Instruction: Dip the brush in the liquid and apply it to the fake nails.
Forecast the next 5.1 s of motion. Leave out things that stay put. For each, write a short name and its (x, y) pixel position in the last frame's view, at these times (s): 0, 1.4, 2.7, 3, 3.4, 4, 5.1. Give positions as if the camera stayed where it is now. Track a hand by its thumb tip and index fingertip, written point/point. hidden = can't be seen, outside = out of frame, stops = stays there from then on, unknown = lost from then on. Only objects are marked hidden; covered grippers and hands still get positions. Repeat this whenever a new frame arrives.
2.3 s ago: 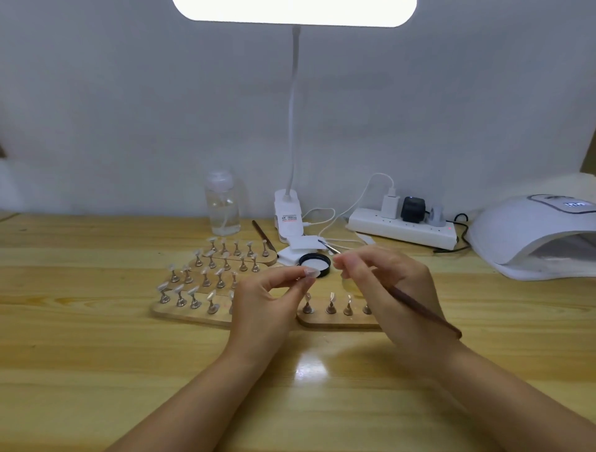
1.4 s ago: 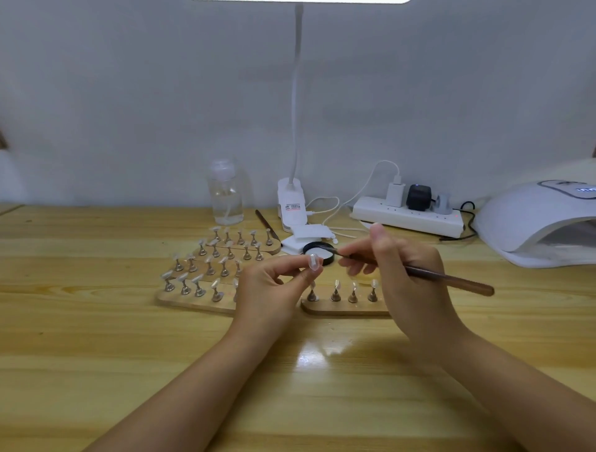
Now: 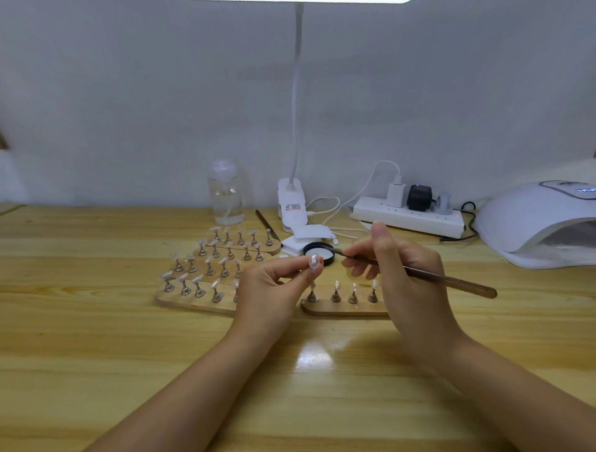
brown-handled nail brush: (413, 272) (415, 273) (404, 277) (403, 279) (412, 279) stops
right hand: (374, 218)/(340, 255) (367, 226)/(337, 263) (353, 234)/(332, 271) (359, 237)/(332, 275) (369, 235)/(339, 274) (362, 236)/(336, 266) (367, 238)/(339, 280)

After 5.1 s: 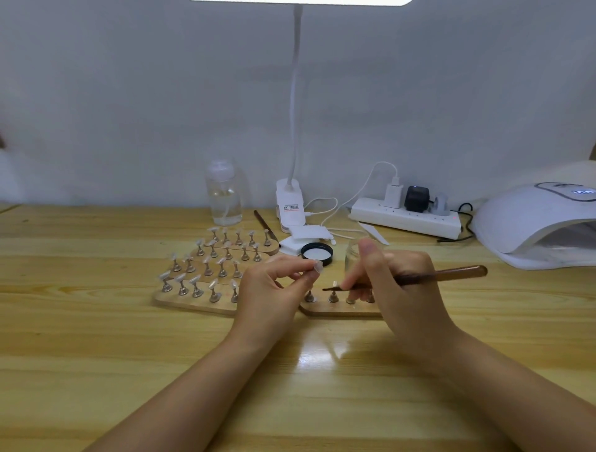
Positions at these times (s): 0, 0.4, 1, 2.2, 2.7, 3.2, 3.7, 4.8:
brown-handled nail brush: (406, 280) (410, 279) (415, 275) (405, 279) (372, 277) (374, 284) (453, 291) (468, 252)
fake nail on metal stand: (318, 267) (317, 270) (315, 265) (313, 262) (325, 268) (331, 264) (409, 275) (392, 290)
left hand: (320, 272)/(327, 263) (321, 272)/(328, 262) (323, 264)/(328, 258) (323, 264)/(322, 254) (324, 276)/(336, 265) (338, 279)/(346, 261) (349, 302)/(324, 251) (343, 311)/(336, 261)
right hand: (364, 239)/(337, 281) (369, 231)/(338, 265) (375, 228)/(340, 264) (356, 229)/(332, 276) (312, 278)/(334, 244) (319, 269)/(334, 252) (392, 270)/(407, 261) (430, 217)/(400, 235)

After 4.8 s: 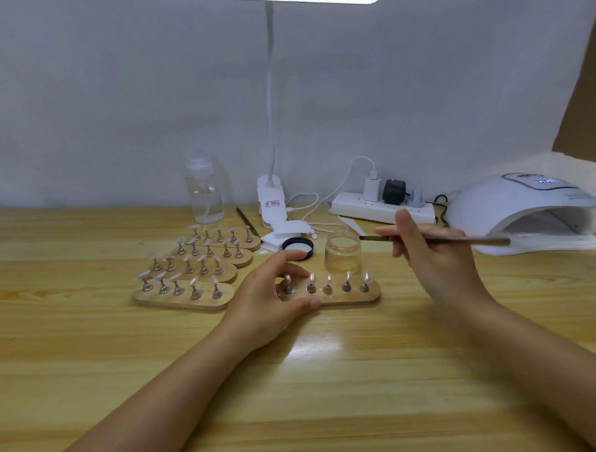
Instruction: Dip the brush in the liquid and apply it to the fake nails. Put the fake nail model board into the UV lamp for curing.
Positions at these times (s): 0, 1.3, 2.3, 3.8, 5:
brown-handled nail brush: (434, 240) (412, 192) (418, 292) (444, 287) (392, 297)
wooden fake nail board: (329, 294) (326, 286) (325, 285) (326, 286) (337, 275)
fake nail on metal stand: (365, 283) (365, 283) (365, 283) (365, 283) (370, 264)
right hand: (398, 208)/(373, 226) (376, 177)/(391, 199) (381, 254)/(362, 284) (406, 248)/(381, 281) (389, 270)/(360, 257)

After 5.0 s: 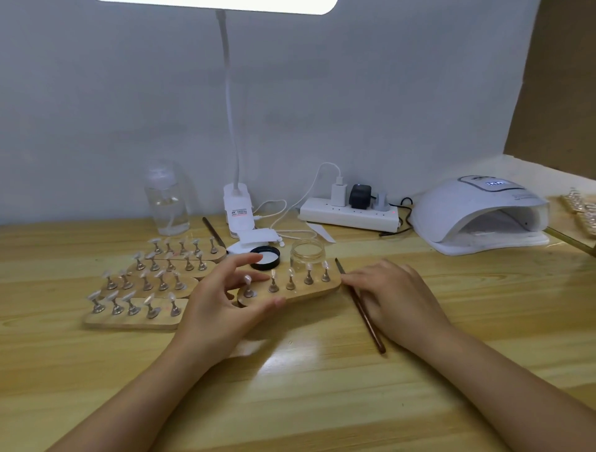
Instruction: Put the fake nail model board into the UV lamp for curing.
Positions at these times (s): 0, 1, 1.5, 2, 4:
wooden fake nail board: (291, 287) (534, 250) (498, 242) (472, 236) hidden
fake nail on metal stand: (326, 273) (594, 235) (547, 231) hidden hidden
left hand: (287, 306)/(269, 260) (541, 244)/(506, 202) (459, 242)/(446, 204) (457, 241)/(439, 208) (423, 117)/(433, 87)
right hand: (351, 276)/(324, 264) (581, 232)/(580, 244) (544, 225)/(547, 232) (511, 229)/(506, 216) (504, 151)/(490, 155)

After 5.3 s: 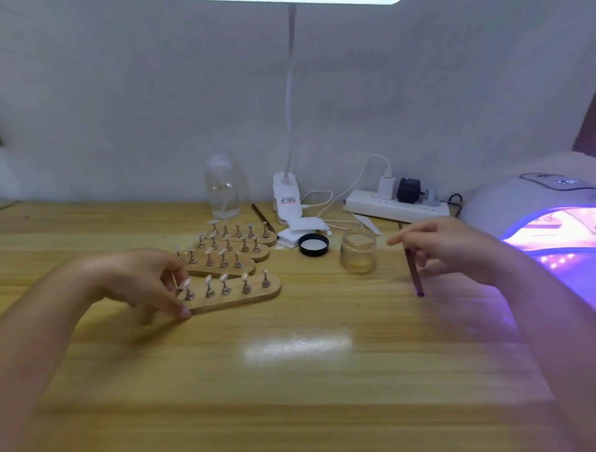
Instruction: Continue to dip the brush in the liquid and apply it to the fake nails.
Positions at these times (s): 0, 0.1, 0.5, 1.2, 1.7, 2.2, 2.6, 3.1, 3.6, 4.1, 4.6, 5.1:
brown-handled nail brush: (411, 261) (430, 233) (483, 199) (382, 208) (422, 208) (441, 178) (397, 285) (384, 290) (374, 284) (377, 283) (382, 281) (389, 282)
wooden fake nail board: (228, 294) (252, 293) (329, 285) (339, 285) stops
fake nail on metal stand: (188, 290) (213, 290) (296, 278) (307, 269) (307, 270) (309, 272) stops
left hand: (188, 317)/(183, 292) (218, 315)/(208, 293) (320, 299)/(308, 273) (320, 279)/(315, 269) (312, 278)/(314, 272) (312, 278)/(314, 277) (314, 274)/(318, 271) (309, 277)/(319, 270) (306, 277)/(317, 268) (310, 278)/(318, 266) stops
right hand: (396, 242)/(384, 246) (411, 212)/(393, 208) (466, 165)/(441, 187) (347, 213)/(368, 224) (396, 201)/(408, 212) (407, 152)/(403, 164) (360, 244)/(344, 278) (352, 250)/(335, 288) (347, 248)/(328, 276) (351, 246)/(327, 272) (350, 245)/(330, 271) (355, 241)/(332, 274)

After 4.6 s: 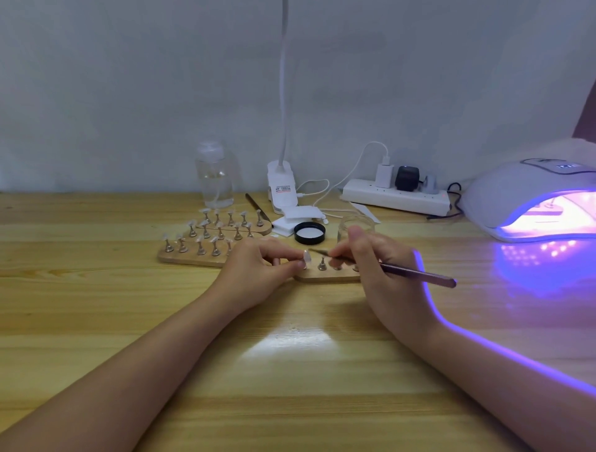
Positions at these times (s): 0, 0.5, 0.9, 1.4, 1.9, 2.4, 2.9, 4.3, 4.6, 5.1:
brown-handled nail brush: (382, 267) (389, 266) (381, 265) (379, 265) (376, 267) (377, 267) (395, 267) (378, 268) (397, 265) (375, 270)
right hand: (349, 226)/(327, 254) (354, 222)/(329, 258) (349, 222)/(324, 256) (351, 225)/(323, 256) (341, 229)/(322, 258) (343, 230)/(323, 258) (361, 223)/(335, 258) (345, 227)/(322, 262) (369, 219)/(333, 256) (333, 231)/(321, 264)

